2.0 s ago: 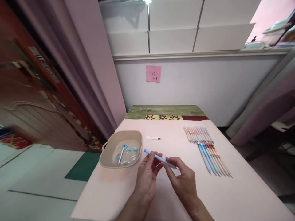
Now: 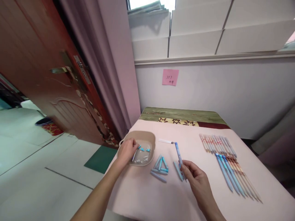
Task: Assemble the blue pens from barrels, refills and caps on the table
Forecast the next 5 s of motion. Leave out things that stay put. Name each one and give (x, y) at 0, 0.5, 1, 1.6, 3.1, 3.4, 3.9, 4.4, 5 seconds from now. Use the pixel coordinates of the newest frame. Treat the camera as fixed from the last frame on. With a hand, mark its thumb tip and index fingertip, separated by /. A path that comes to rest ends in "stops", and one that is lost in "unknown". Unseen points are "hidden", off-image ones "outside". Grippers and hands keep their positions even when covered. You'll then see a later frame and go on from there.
blue pen: (180, 161) (174, 161) (178, 163) (192, 167) (210, 166) (220, 162) (221, 169) stops
blue pen cap: hidden hidden hidden (173, 150) (203, 153) (216, 150) (214, 153) stops
right hand: (181, 166)/(178, 165) (176, 166)/(173, 166) (180, 164)/(176, 165) (195, 172)/(192, 169) (215, 175)/(213, 175) (222, 169)/(223, 171) (209, 164)/(209, 164) (176, 167)/(178, 164) (171, 138)/(171, 140)

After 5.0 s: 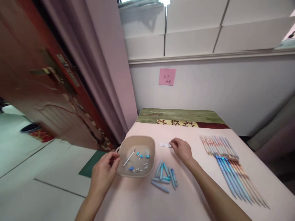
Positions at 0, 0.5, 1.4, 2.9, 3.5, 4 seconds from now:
pale blue lower pen barrel: (158, 169) (158, 169) (160, 170) (146, 170) (160, 178) (166, 181)
white pen refill: (165, 146) (165, 146) (165, 146) (163, 145) (177, 142) (170, 162)
left hand: (120, 157)/(120, 157) (134, 154)/(136, 153) (141, 156)/(140, 160) (147, 167)/(148, 164) (166, 177)/(164, 173) (171, 182)/(171, 179)
right hand: (172, 143)/(171, 145) (177, 154)/(176, 156) (163, 163)/(162, 166) (170, 147)/(169, 147) (176, 148)/(174, 147) (170, 164)/(169, 163)

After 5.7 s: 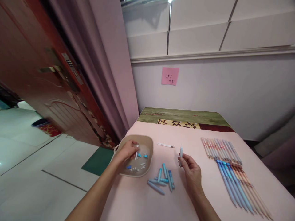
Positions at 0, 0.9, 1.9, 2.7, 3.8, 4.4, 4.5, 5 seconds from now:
pale blue lower pen barrel: (181, 158) (186, 158) (178, 161) hidden (183, 167) (182, 170) (183, 169) (183, 166)
white pen refill: (181, 148) (186, 149) (181, 155) hidden (183, 159) (182, 162) (183, 161) (183, 159)
white pen refill: (136, 154) (171, 147) (166, 146) stops
turquoise upper pen barrel: (159, 175) (159, 175) (159, 175) hidden (170, 163) (171, 166) (172, 165) (176, 161)
left hand: (138, 149)/(138, 146) (170, 147)/(171, 147) (133, 155)/(136, 154) (162, 175)/(165, 172) (169, 162)/(165, 159) (169, 167)/(166, 163) (159, 162)/(157, 157) (126, 163)/(128, 162)
right hand: (181, 159)/(180, 156) (188, 157)/(183, 154) (176, 164)/(178, 161) unknown

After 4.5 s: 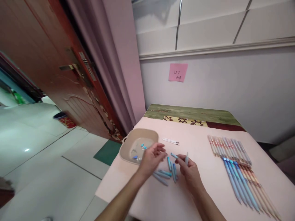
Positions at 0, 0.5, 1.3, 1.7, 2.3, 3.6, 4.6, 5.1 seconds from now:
left hand: (164, 152)/(162, 148) (133, 152)/(135, 152) (146, 157)/(149, 156) (151, 145)/(153, 144) (177, 142)/(175, 142) (182, 153)/(178, 152) (134, 151)/(135, 151) (134, 144)/(136, 144)
right hand: (178, 158)/(176, 158) (180, 155)/(178, 155) (176, 158)/(174, 157) (176, 157)/(175, 158) (180, 158)/(178, 161) (182, 158)/(177, 159) (173, 164)/(172, 161) (173, 163)/(172, 160)

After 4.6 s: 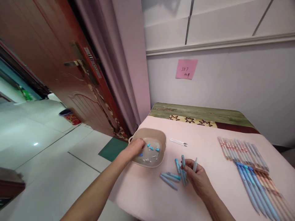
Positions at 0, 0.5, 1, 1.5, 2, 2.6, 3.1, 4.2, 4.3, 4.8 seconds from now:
pale blue lower pen barrel: (195, 166) (195, 165) (196, 165) (200, 163) (205, 166) (209, 171) (209, 175) (207, 181) (209, 181) (203, 178)
white pen refill: (196, 160) (196, 158) (197, 157) (201, 156) (206, 159) (202, 161) (193, 168) hidden hidden hidden
turquoise upper pen barrel: (183, 162) (184, 161) (184, 159) (187, 157) (192, 160) (184, 170) (181, 167) (181, 165) stops
small white clicker part: hidden hidden hidden (187, 147) (191, 152) hidden hidden hidden hidden hidden
left hand: (141, 151)/(143, 151) (141, 143)/(143, 144) (152, 139)/(153, 140) (189, 147)/(187, 145) (193, 154)/(191, 149) (187, 167)/(183, 164) (185, 172)/(184, 173) (186, 164)/(184, 164) (187, 165)/(185, 164) (189, 166)/(183, 160)
right hand: (184, 167)/(182, 164) (184, 165)/(181, 162) (185, 164)/(183, 162) (189, 163)/(186, 162) (192, 165)/(188, 163) (210, 172)/(205, 176) (208, 176)/(201, 171) (209, 183)/(204, 181) (209, 182)/(204, 181) (202, 180)/(202, 174)

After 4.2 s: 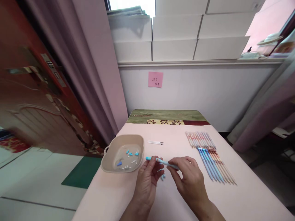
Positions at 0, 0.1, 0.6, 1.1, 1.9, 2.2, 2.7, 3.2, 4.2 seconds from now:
pale blue lower pen barrel: (172, 165) (173, 165) (170, 165) (170, 167) (171, 174) (168, 173) (164, 160) (164, 163) (166, 163)
turquoise upper pen barrel: (153, 159) (154, 159) (154, 158) (153, 157) (157, 158) (158, 160) (164, 144) (162, 147) (157, 155)
turquoise pen cap: (130, 154) (130, 154) (130, 154) (130, 154) (130, 154) (130, 154) (130, 154) (137, 152) (151, 147)
left hand: (157, 157)/(157, 158) (158, 157)/(157, 159) (160, 159)/(157, 156) (160, 160)/(156, 159) (164, 161)/(160, 159) (166, 163)/(160, 160) (125, 146)/(126, 146) (129, 157)/(132, 154) (150, 145)/(152, 143)
right hand: (172, 166)/(170, 166) (173, 165)/(169, 165) (169, 166)/(169, 161) (168, 168)/(169, 166) (166, 172)/(169, 171) (166, 174)/(167, 179) (164, 151)/(161, 155) (163, 155)/(160, 154) (165, 164)/(161, 160)

